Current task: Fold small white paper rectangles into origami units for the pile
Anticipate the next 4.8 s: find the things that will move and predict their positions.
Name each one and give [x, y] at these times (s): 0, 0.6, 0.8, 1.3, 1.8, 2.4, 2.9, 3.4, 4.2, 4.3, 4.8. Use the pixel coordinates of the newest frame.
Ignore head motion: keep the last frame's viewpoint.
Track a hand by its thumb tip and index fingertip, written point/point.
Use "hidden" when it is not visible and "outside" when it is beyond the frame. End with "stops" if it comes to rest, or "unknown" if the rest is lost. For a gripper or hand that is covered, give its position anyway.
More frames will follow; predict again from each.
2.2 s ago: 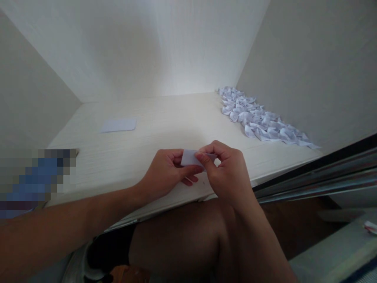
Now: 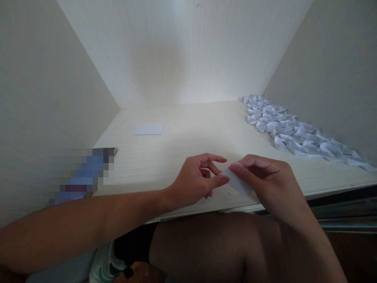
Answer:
small white origami paper: [236, 178] [241, 182] [239, 181] [235, 179] [232, 175] [239, 165] [257, 160] [231, 164] [236, 171] [234, 172] [234, 176]
left hand: [239, 183]/[227, 163] [237, 176]/[226, 161] [236, 175]/[225, 159] [235, 172]/[221, 154] [235, 170]/[221, 155] [229, 176]/[226, 160] [233, 174]/[225, 163] [227, 163]/[217, 159] [229, 176]/[235, 175] [231, 181]/[234, 184] [230, 182]/[234, 181]
right hand: [227, 164]/[231, 174] [230, 163]/[230, 171] [228, 163]/[225, 169] [227, 163]/[222, 167] [224, 162]/[222, 164] [233, 152]/[236, 152] [257, 144]/[264, 147] [225, 154]/[229, 161] [228, 159]/[233, 166] [226, 160]/[231, 168] [227, 163]/[233, 171]

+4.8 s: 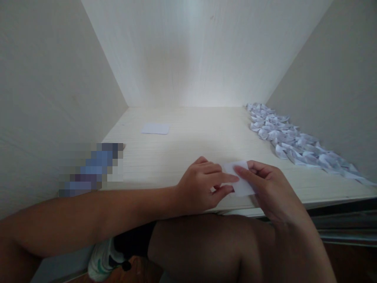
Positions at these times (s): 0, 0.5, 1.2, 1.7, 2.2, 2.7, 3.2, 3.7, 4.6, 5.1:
small white origami paper: [239, 178] [243, 174] [248, 175] [250, 174] [245, 167] [239, 165] [237, 166] [235, 166] [235, 168] [234, 170]
left hand: [234, 184]/[237, 183] [233, 178]/[242, 173] [235, 182]/[241, 174] [237, 181]/[241, 179] [235, 177]/[237, 176] [230, 170]/[231, 153] [228, 166]/[230, 158] [229, 166]/[230, 159] [232, 168]/[231, 160] [231, 168]/[232, 163]
right hand: [232, 166]/[237, 174] [240, 160]/[242, 171] [246, 162]/[253, 177] [266, 168]/[270, 146] [247, 175]/[250, 178] [237, 166]/[245, 173] [235, 165]/[241, 158] [234, 165]/[238, 156] [235, 162]/[237, 166] [234, 165]/[232, 168]

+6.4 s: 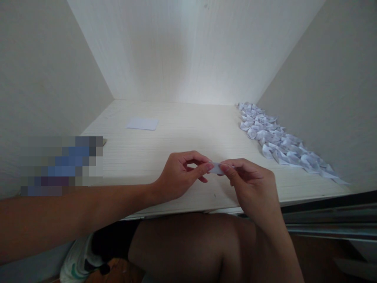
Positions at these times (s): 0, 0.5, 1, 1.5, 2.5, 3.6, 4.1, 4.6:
small white origami paper: [217, 169] [217, 169] [217, 169] [217, 169] [213, 172] [218, 165] [219, 164] [212, 163]

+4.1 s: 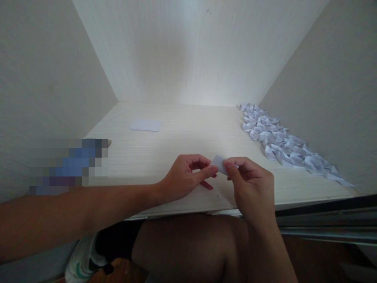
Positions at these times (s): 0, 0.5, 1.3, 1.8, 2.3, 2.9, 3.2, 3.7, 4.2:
small white origami paper: [221, 165] [214, 164] [218, 158] [214, 159] [211, 160] [208, 165] [209, 167] [212, 170] [214, 177]
left hand: [226, 170]/[217, 172] [227, 170]/[218, 174] [228, 172]/[218, 178] [229, 176]/[214, 180] [225, 169]/[216, 180] [214, 160]/[202, 182] [209, 157]/[198, 182] [207, 160]/[196, 184] [213, 164]/[209, 182]
right hand: [223, 159]/[220, 165] [218, 159]/[215, 167] [222, 153]/[217, 156] [218, 155]/[216, 160] [215, 155]/[215, 162] [213, 158]/[213, 167] [211, 159]/[212, 167] [213, 163]/[212, 170] [214, 166]/[215, 176]

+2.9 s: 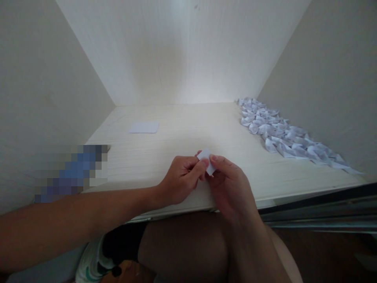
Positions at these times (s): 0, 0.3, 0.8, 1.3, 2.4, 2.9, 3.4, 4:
small white origami paper: [206, 162] [207, 164] [210, 167] [213, 174] [252, 246] hidden hidden [198, 276]
left hand: [211, 157]/[201, 180] [206, 154]/[197, 180] [205, 158]/[196, 182] [211, 161]/[208, 179] [226, 234]/[248, 232] unknown
right hand: [210, 155]/[211, 164] [208, 156]/[210, 164] [210, 159]/[210, 167] [211, 163]/[213, 173] [277, 250]/[239, 231] unknown

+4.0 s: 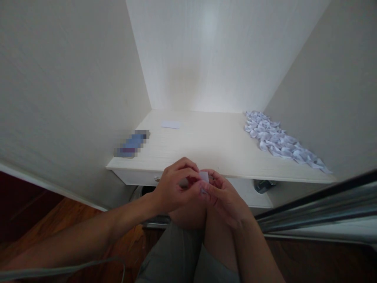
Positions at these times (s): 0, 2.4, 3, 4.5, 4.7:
small white origami paper: [202, 181] [191, 153] [191, 153] [190, 160] [191, 153]
left hand: [201, 181]/[201, 180] [182, 157]/[190, 152] unknown
right hand: [201, 184]/[200, 173] [197, 149]/[191, 153] [198, 151]/[193, 153] [197, 164]/[190, 162] [198, 152]/[193, 155]

